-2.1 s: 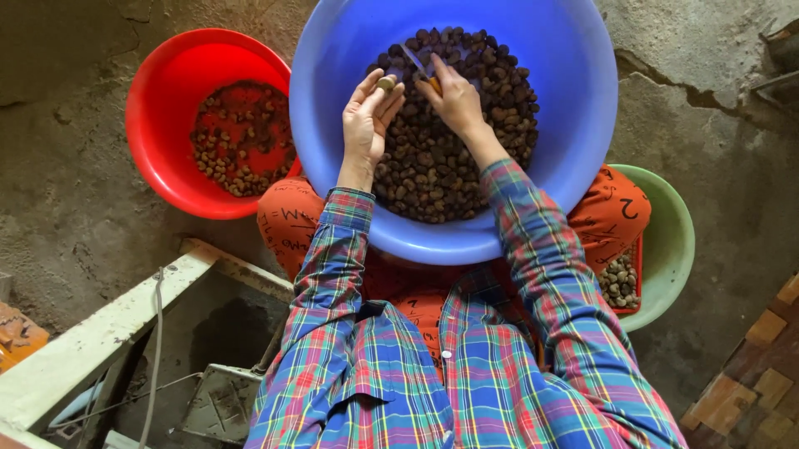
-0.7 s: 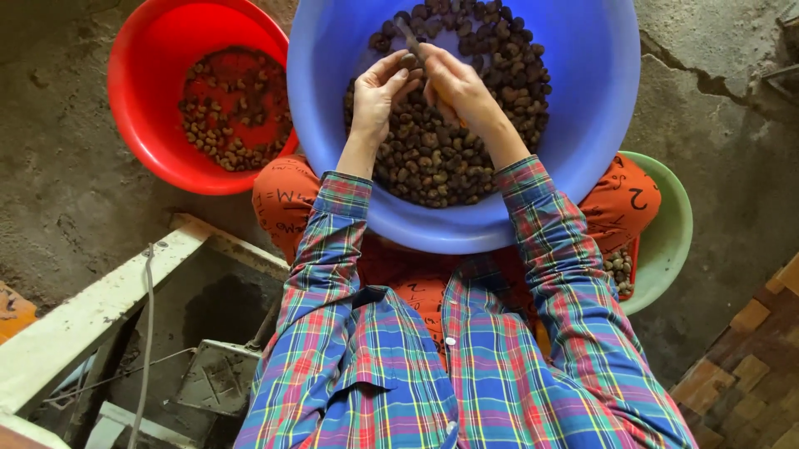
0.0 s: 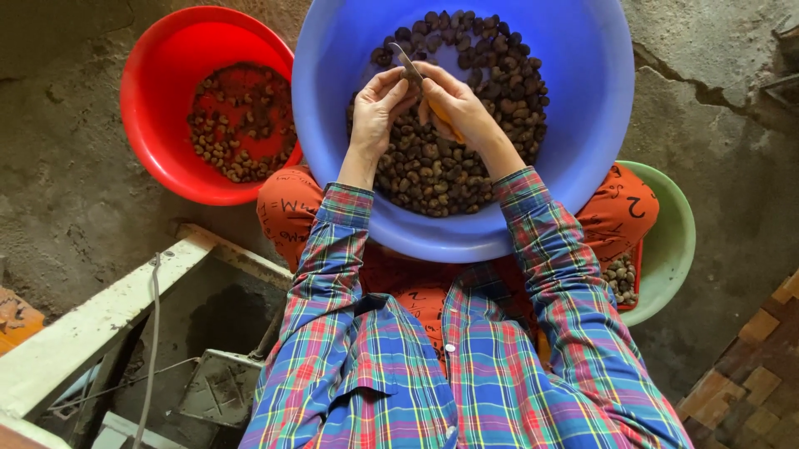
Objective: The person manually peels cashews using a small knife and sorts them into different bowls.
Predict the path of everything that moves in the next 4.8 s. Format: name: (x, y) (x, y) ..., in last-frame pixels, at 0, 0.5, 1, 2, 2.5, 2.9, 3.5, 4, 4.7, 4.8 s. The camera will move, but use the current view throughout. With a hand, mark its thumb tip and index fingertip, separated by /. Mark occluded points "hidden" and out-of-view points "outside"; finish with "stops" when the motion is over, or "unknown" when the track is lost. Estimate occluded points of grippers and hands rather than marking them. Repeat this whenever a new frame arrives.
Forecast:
small knife with orange handle: (423, 89) (434, 77) (422, 87) (428, 67) (411, 88) (412, 95) (409, 94) (424, 84) (420, 83) (411, 90)
brown cashew nut: (411, 74) (410, 75) (407, 74) (412, 79) (399, 83) (395, 85) (394, 86) (398, 78) stops
left hand: (402, 84)/(403, 70) (404, 84)/(404, 67) (394, 79)/(396, 65) (404, 86)/(412, 75) (389, 80)/(397, 83) (387, 82)/(400, 80) (385, 79)/(397, 88) (386, 79)/(390, 69) (393, 88)/(391, 70) (394, 87)/(391, 70)
right hand: (428, 80)/(412, 61) (440, 70)/(420, 63) (426, 81)/(411, 58) (416, 82)/(421, 78) (417, 89)/(405, 67) (414, 94)/(401, 74) (415, 91)/(398, 76) (428, 77)/(412, 56) (427, 78)/(405, 71) (416, 87)/(402, 67)

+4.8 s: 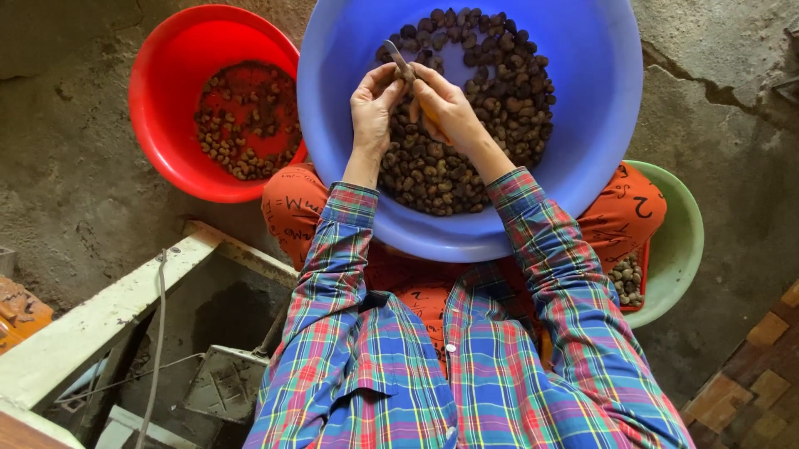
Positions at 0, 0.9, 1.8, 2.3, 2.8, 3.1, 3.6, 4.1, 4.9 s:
small knife with orange handle: (415, 86) (430, 81) (423, 82) (424, 79) (425, 74) (496, 34) (467, 56) (443, 76) (425, 86)
brown cashew nut: hidden hidden hidden hidden hidden hidden (419, 56) (424, 85) (411, 81)
left hand: (398, 83)/(395, 66) (405, 83)/(400, 70) (404, 84)/(398, 72) (408, 84)/(405, 62) (401, 81)/(397, 66) (412, 75)/(413, 65) (416, 61)/(424, 62) (414, 94)/(426, 79) (397, 75)/(417, 74)
right hand: (420, 83)/(406, 63) (438, 71)/(421, 74) (428, 73)/(408, 69) (428, 72)/(410, 62) (429, 75)/(418, 61) (485, 39)/(482, 10) (475, 55)/(454, 35) (452, 63)/(422, 65) (433, 76)/(413, 57)

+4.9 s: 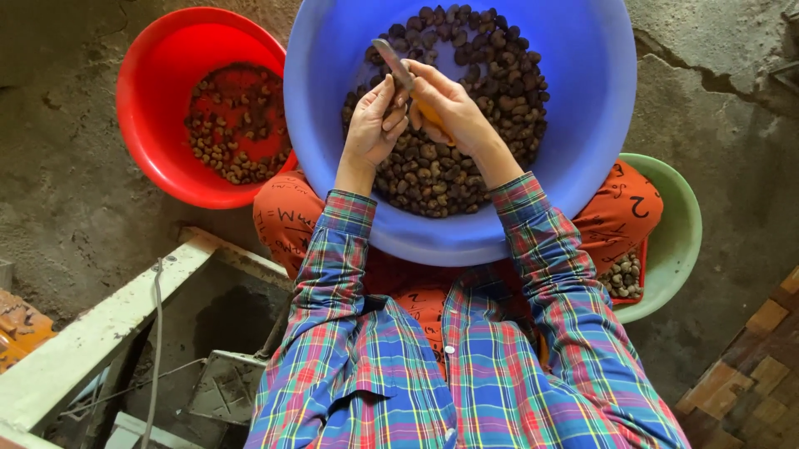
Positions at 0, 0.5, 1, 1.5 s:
small knife with orange handle: (413, 90) (425, 76) (505, 29) (506, 27)
brown cashew nut: (399, 85) (396, 75) (180, 100) hidden
left hand: (385, 79)/(405, 78) (381, 78)/(407, 70) (170, 92)/(183, 94) (289, 20)/(298, 31)
right hand: (421, 80)/(401, 61) (433, 68)/(416, 73) (488, 28)/(479, 51) (484, 23)/(463, 39)

